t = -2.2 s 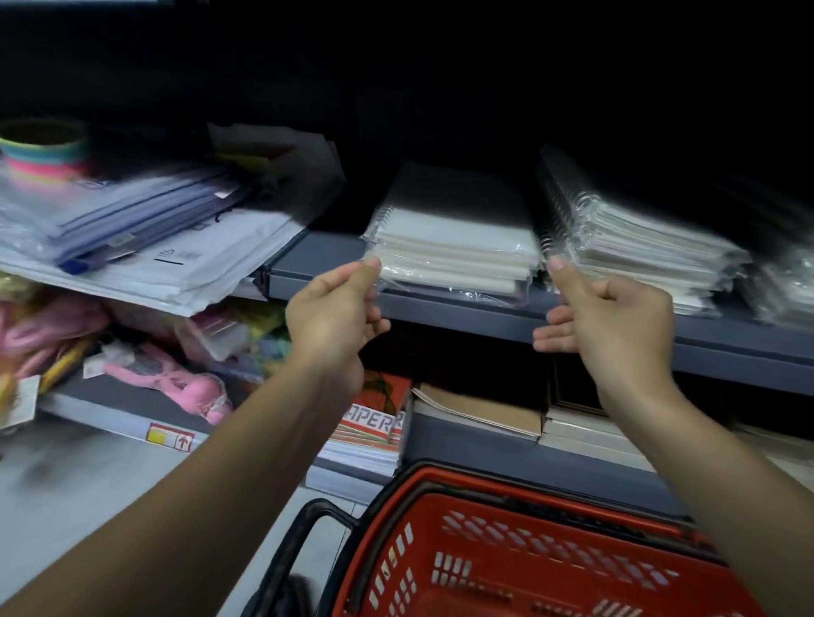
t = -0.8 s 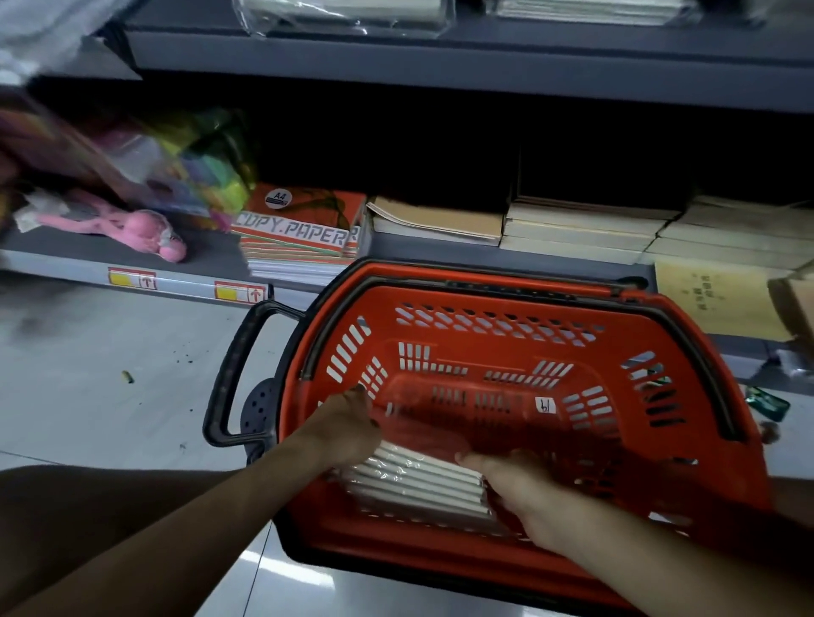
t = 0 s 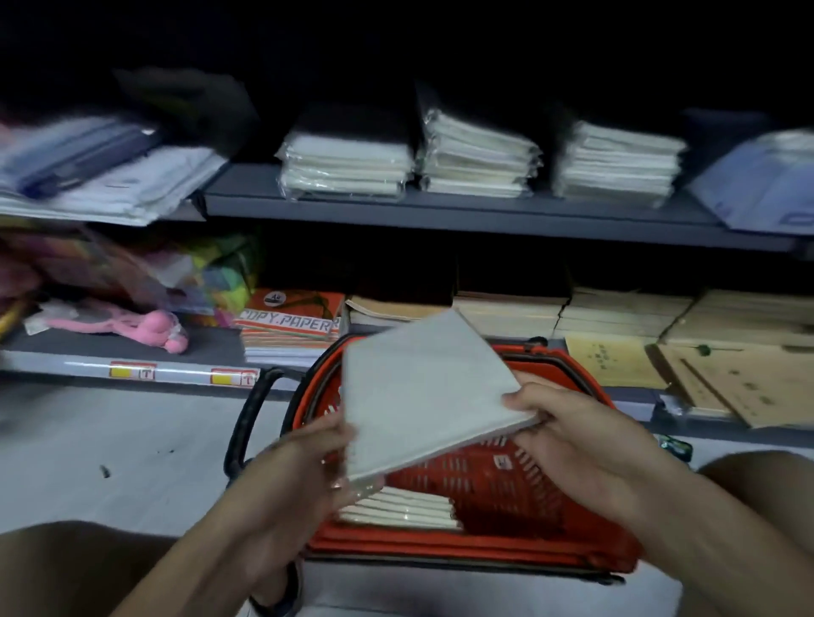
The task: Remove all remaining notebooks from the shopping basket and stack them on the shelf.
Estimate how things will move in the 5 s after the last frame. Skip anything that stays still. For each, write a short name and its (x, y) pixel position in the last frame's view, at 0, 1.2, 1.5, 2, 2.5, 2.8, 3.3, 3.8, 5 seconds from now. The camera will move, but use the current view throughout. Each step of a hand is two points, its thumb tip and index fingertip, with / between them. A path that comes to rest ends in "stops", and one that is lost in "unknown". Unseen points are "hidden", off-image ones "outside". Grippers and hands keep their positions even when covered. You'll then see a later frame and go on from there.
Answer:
white spiral notebook in plastic wrap: (426, 392) (333, 144) (336, 141) (343, 123) (342, 130) stops
white spiral notebook in plastic wrap: (404, 489) (404, 489) (404, 489) (404, 489) (404, 489) (404, 489) (399, 486) (407, 491) (364, 280)
left hand: (361, 436)/(381, 412) (263, 158)/(262, 155) (279, 184)/(265, 167) (289, 141)/(275, 132) (334, 246)/(332, 231) (376, 396)/(385, 386) (362, 464)/(362, 476) (356, 469)/(369, 479) (279, 355)/(285, 304)
right hand: (499, 402)/(469, 376) (391, 175)/(404, 171) (402, 192)/(410, 187) (392, 151)/(401, 165) (424, 253)/(431, 274) (430, 429)/(440, 447) (418, 479)/(435, 499) (438, 499)/(446, 509) (450, 351)/(451, 281)

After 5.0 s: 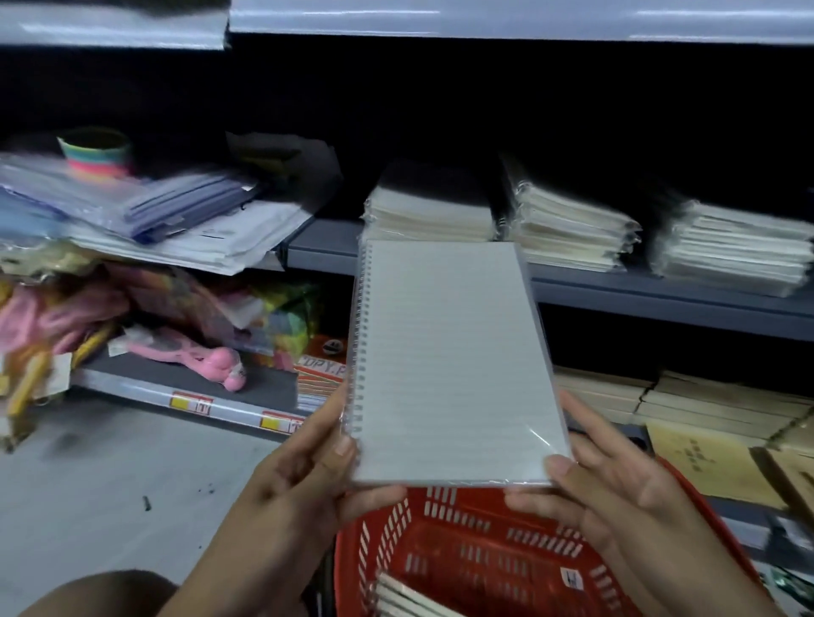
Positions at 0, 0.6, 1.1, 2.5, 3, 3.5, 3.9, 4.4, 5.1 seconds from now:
white spiral notebook in plastic wrap: (449, 360) (426, 217) (429, 197) hidden hidden (433, 186) (433, 186) (433, 186) hidden
white spiral notebook in plastic wrap: (426, 589) hidden hidden (453, 593) (460, 601) (490, 541) (536, 402) (483, 351) (428, 208)
left hand: (355, 442)/(364, 380) (362, 233)/(356, 222) (383, 211)/(363, 200) (417, 562)/(417, 557) (422, 573)/(432, 579) (441, 535)/(430, 542) (434, 488)/(436, 423) (395, 446)/(387, 394) (355, 213)/(355, 214)
right hand: (552, 463)/(551, 375) (491, 254)/(497, 242) (482, 227)/(485, 239) (485, 583)/(507, 611) outside (560, 592)/(548, 562) (653, 490)/(626, 403) (580, 455)/(572, 376) (484, 245)/(485, 230)

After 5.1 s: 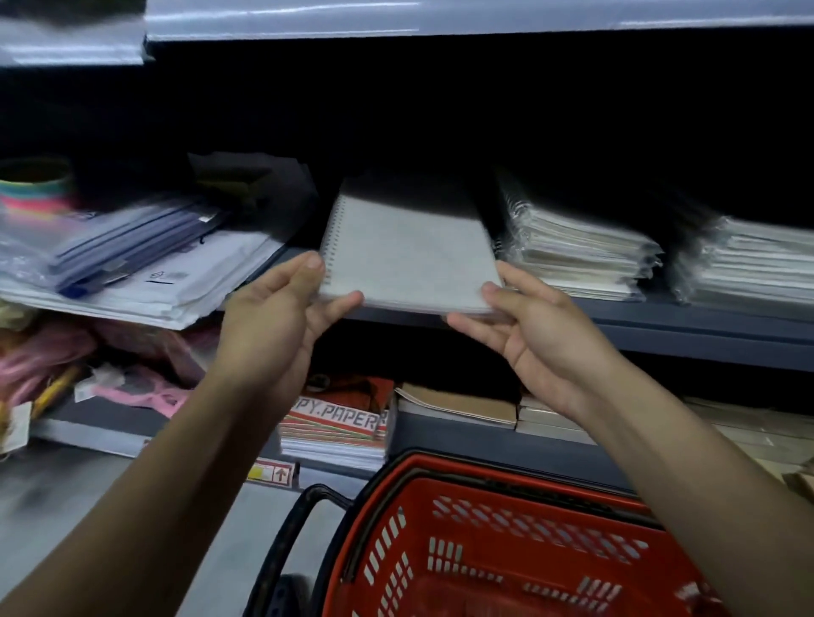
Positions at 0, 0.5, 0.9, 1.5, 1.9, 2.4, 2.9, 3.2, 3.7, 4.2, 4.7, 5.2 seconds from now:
white spiral notebook in plastic wrap: (410, 244) (408, 241) (412, 206) (414, 207) (414, 207) (414, 207) (414, 207) (414, 207) (414, 207) hidden hidden hidden
white spiral notebook in plastic wrap: outside outside outside outside outside outside outside outside (470, 500) (427, 304) (407, 229) (408, 220)
left hand: (316, 259)/(321, 255) (325, 276)/(310, 260) (343, 227)/(342, 222) (387, 370)/(385, 358) outside outside outside outside outside/(343, 520) (320, 384)/(321, 316) (329, 254)/(317, 239) (340, 246)/(321, 227)
right hand: (480, 288)/(479, 265) (480, 303)/(487, 299) (466, 241)/(468, 256) (520, 386)/(510, 414) outside outside outside outside outside/(612, 558) (542, 395)/(535, 346) (487, 267)/(499, 252) (492, 269)/(496, 267)

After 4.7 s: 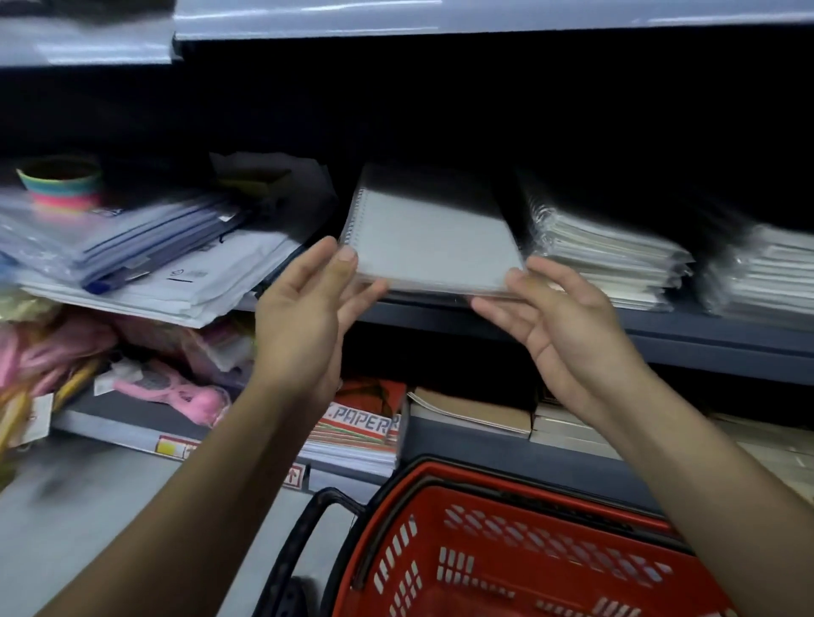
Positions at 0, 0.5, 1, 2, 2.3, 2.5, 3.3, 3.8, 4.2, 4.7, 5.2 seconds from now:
white spiral notebook in plastic wrap: (429, 232) (430, 222) (434, 196) hidden hidden hidden (435, 200) (435, 200) (435, 200) hidden hidden
white spiral notebook in plastic wrap: outside outside outside outside outside outside outside (476, 514) (469, 439) (421, 223) (418, 215)
left hand: (349, 255)/(336, 240) (360, 248)/(341, 228) (374, 200)/(355, 190) outside outside outside outside (334, 581)/(387, 517) (348, 549)/(387, 451) (334, 217)/(359, 215) (354, 242)/(330, 217)
right hand: (510, 272)/(521, 257) (514, 274)/(519, 272) (503, 227)/(506, 225) outside outside outside outside (602, 601)/(568, 518) (582, 532)/(553, 446) (489, 260)/(470, 247) (499, 262)/(515, 252)

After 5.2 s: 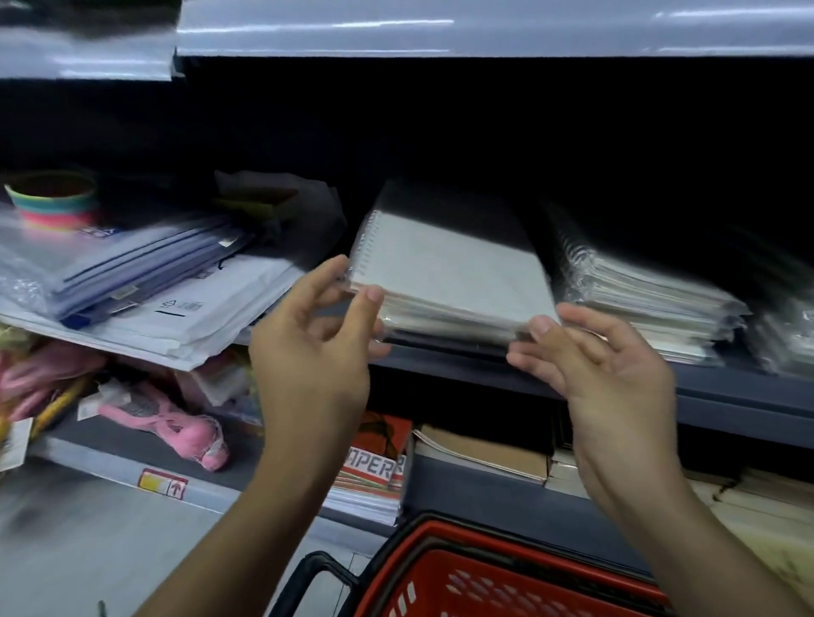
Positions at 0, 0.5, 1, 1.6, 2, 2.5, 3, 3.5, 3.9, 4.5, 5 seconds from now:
white spiral notebook in plastic wrap: (448, 261) (460, 219) (468, 229) (468, 229) (468, 229) (468, 229) (468, 229) (468, 229) hidden hidden hidden
white spiral notebook in plastic wrap: outside outside outside outside outside outside outside outside (482, 351) (457, 238) (463, 221)
left hand: (372, 288)/(344, 257) (398, 221)/(373, 204) (422, 377)/(403, 357) outside outside outside outside outside/(338, 599) (306, 451)/(332, 367) (378, 244)/(355, 220) (399, 217)/(379, 205)
right hand: (540, 317)/(555, 303) (533, 255)/(543, 255) (598, 468)/(597, 428) outside outside outside outside outside/(678, 578) (598, 472)/(577, 366) (531, 282)/(550, 277) (526, 263)/(545, 260)

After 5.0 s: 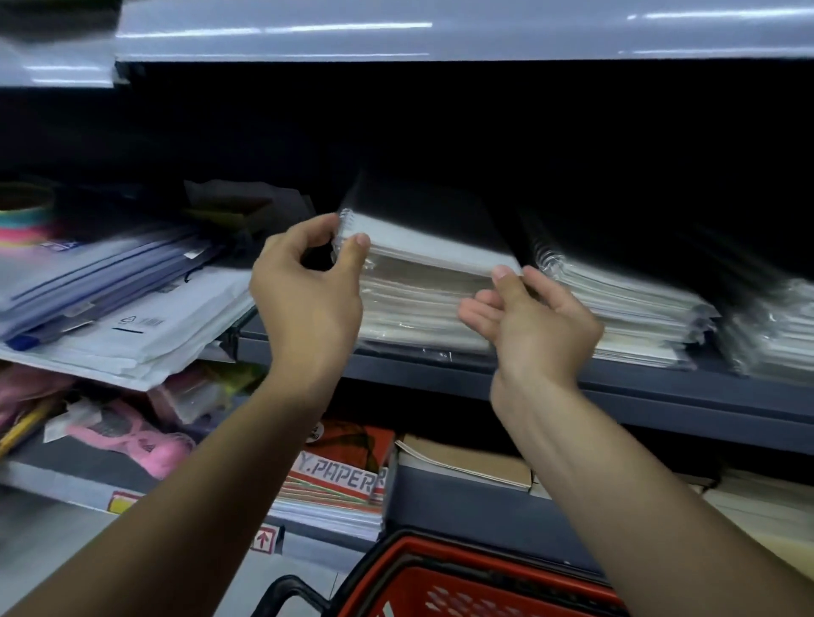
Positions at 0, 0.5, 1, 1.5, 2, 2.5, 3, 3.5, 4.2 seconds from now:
white spiral notebook in plastic wrap: hidden hidden outside outside outside outside outside (459, 245) (429, 219)
left hand: (361, 226)/(342, 214) (368, 258)/(334, 230) outside outside outside outside outside (340, 284)/(328, 225) (367, 205)/(338, 187)
right hand: (494, 270)/(515, 267) (514, 296)/(521, 285) outside outside outside outside outside (574, 324)/(553, 283) (497, 264)/(522, 256)

